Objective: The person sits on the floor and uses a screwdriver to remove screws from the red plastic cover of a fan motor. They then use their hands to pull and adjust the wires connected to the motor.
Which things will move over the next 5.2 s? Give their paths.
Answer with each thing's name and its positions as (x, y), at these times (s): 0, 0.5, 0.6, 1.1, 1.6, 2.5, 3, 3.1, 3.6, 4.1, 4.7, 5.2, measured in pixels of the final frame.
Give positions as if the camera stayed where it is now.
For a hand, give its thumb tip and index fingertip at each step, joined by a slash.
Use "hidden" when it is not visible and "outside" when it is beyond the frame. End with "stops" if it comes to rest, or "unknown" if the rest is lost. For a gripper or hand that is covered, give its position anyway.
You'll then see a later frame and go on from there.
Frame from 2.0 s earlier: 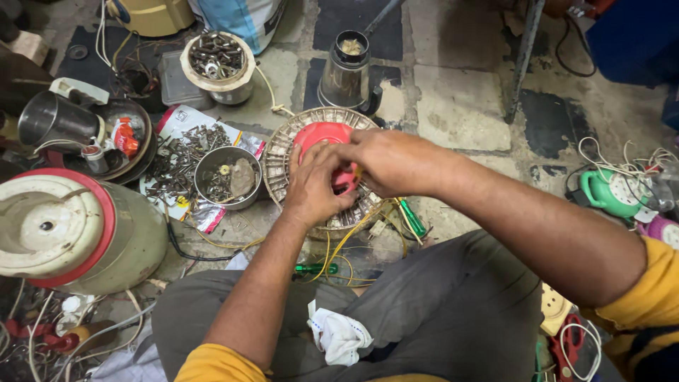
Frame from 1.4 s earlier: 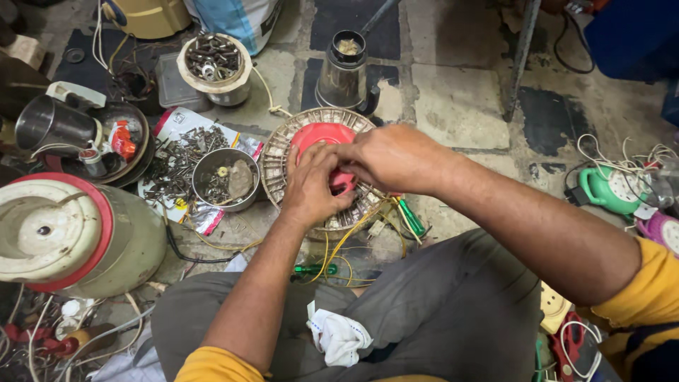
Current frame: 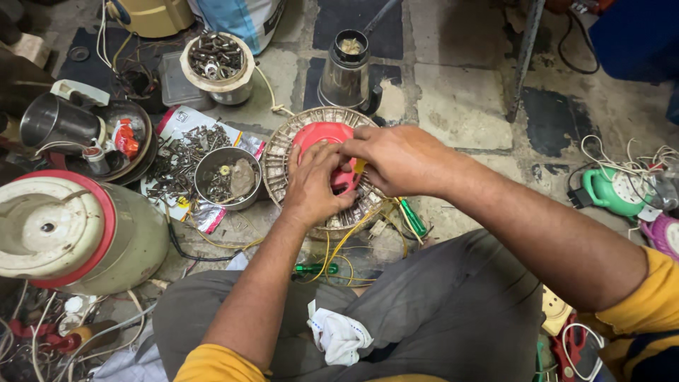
yellow-handled screwdriver: (360, 166) (373, 154) (381, 165) (381, 177) (382, 172) (365, 169) (367, 166) (367, 165) (370, 162) (407, 171) (391, 194) (389, 198)
left hand: (352, 198)/(343, 171) (351, 197)/(344, 169) (352, 196)/(345, 168) (352, 196)/(344, 169) (351, 196)/(345, 169) (352, 197)/(344, 170) (352, 197)/(344, 170) (351, 198)/(343, 170) (352, 196)/(344, 169) (347, 196)/(319, 158) (343, 188)/(310, 141) (348, 186)/(316, 147)
right hand: (366, 172)/(344, 152) (389, 159)/(380, 147) (393, 169)/(384, 156) (392, 180)/(385, 169) (393, 183)/(381, 169) (374, 172)/(371, 165) (355, 167)/(359, 157) (361, 170)/(353, 164) (383, 168)/(359, 151) (414, 164)/(423, 167) (404, 193)/(403, 188) (399, 195)/(393, 191)

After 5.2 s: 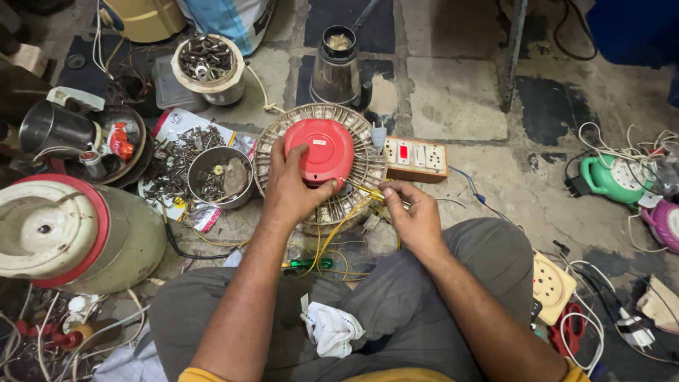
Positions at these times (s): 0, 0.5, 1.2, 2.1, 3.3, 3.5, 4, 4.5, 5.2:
yellow-handled screwdriver: (378, 195) (384, 190) (393, 182) (397, 177) (350, 149) (352, 146) (359, 139) hidden hidden
left hand: (336, 184)/(302, 147) (336, 186)/(302, 146) (338, 194)/(304, 142) (346, 172)/(292, 128) (335, 190)/(310, 123) stops
right hand: (387, 192)/(382, 188) (360, 183)/(367, 185) (392, 185)/(390, 175) (401, 181)/(404, 173) (353, 152)/(346, 138) (333, 162)/(334, 145) (344, 147)/(354, 132) (333, 127)/(336, 135) (348, 124)/(332, 118)

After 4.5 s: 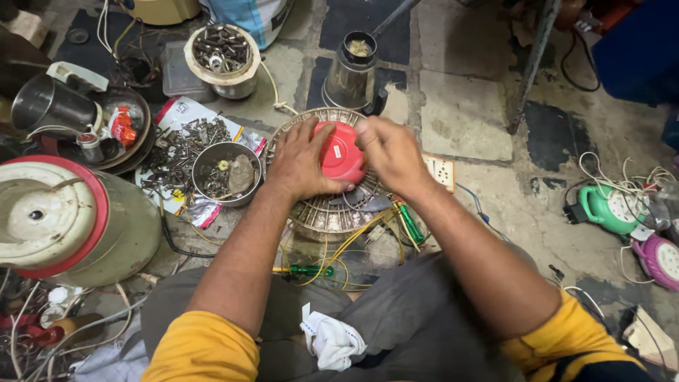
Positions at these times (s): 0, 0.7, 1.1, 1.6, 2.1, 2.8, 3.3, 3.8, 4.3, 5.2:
round red plastic cover: (335, 153) (334, 153) (334, 152) (333, 153) (313, 149) (309, 135) (313, 143) (313, 141) (315, 142) (315, 148)
left hand: (347, 192)/(329, 121) (348, 192)/(329, 122) (346, 191)/(329, 121) (346, 191)/(330, 122) (357, 175)/(351, 152) (359, 164)/(353, 144) (362, 167)/(356, 154) (362, 163)/(354, 154) (360, 166)/(353, 151) (358, 168)/(354, 154)
right hand: (359, 128)/(359, 135) (374, 126)/(357, 119) (380, 119)/(366, 110) (374, 113)/(360, 102) (345, 159)/(349, 148) (355, 152)/(360, 136) (367, 159)/(351, 149) (364, 155)/(360, 140) (363, 151)/(369, 135) (362, 160)/(345, 152)

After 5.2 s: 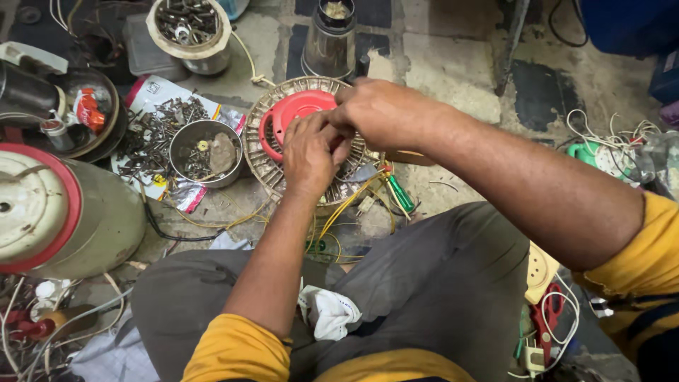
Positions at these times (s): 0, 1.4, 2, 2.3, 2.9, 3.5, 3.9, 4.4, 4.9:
yellow-handled screwdriver: hidden (348, 127) (348, 125) (348, 123) hidden hidden (351, 107) hidden hidden
left hand: (346, 140)/(341, 125) (344, 140)/(340, 128) (346, 139)/(342, 125) (349, 137)/(342, 128) (347, 135)/(344, 122) (341, 143)/(340, 119) (341, 140)/(336, 123) (340, 140)/(341, 120) (342, 140)/(340, 111)
right hand: (351, 130)/(333, 123) (344, 123)/(353, 109) (351, 122)/(365, 115) (354, 125)/(327, 118) (345, 87)/(334, 88) (349, 68)/(331, 94) (356, 65)/(337, 106) (354, 78)/(335, 103) (360, 67)/(335, 98)

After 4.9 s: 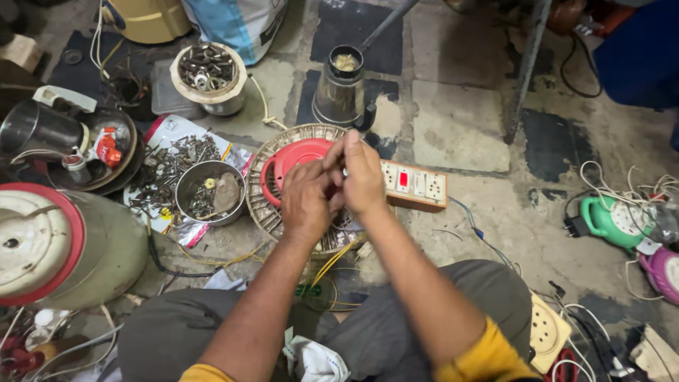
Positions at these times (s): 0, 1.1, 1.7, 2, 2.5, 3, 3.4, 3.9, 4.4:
yellow-handled screwdriver: hidden (348, 182) (354, 169) hidden hidden hidden hidden hidden hidden
left hand: (341, 197)/(340, 170) (348, 196)/(340, 184) (350, 195)/(341, 183) (348, 197)/(342, 180) (350, 197)/(343, 184) (351, 198)/(343, 183) (351, 203)/(342, 176) stops
right hand: (358, 134)/(334, 160) (345, 177)/(352, 165) (344, 184)/(353, 167) (342, 196)/(340, 181) (351, 189)/(356, 175) (347, 184)/(361, 170) (355, 184)/(367, 168) (354, 185)/(361, 170) (350, 185)/(359, 166)

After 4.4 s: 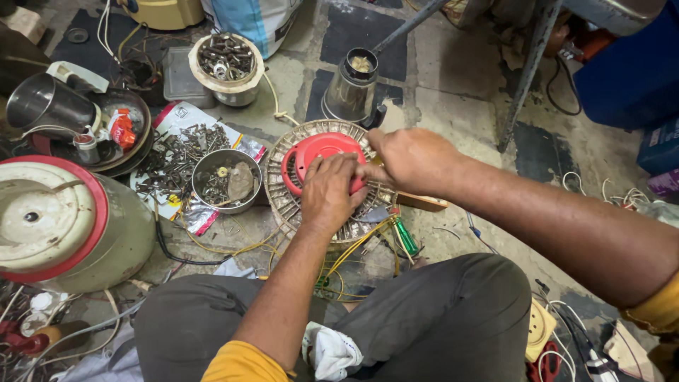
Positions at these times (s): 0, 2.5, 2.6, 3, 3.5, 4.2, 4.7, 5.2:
yellow-handled screwdriver: hidden hidden hidden hidden hidden hidden (372, 159) (405, 167)
left hand: (364, 190)/(356, 164) (355, 180)/(349, 170) (347, 178)/(343, 167) (360, 182)/(353, 168) (359, 193)/(356, 171) stops

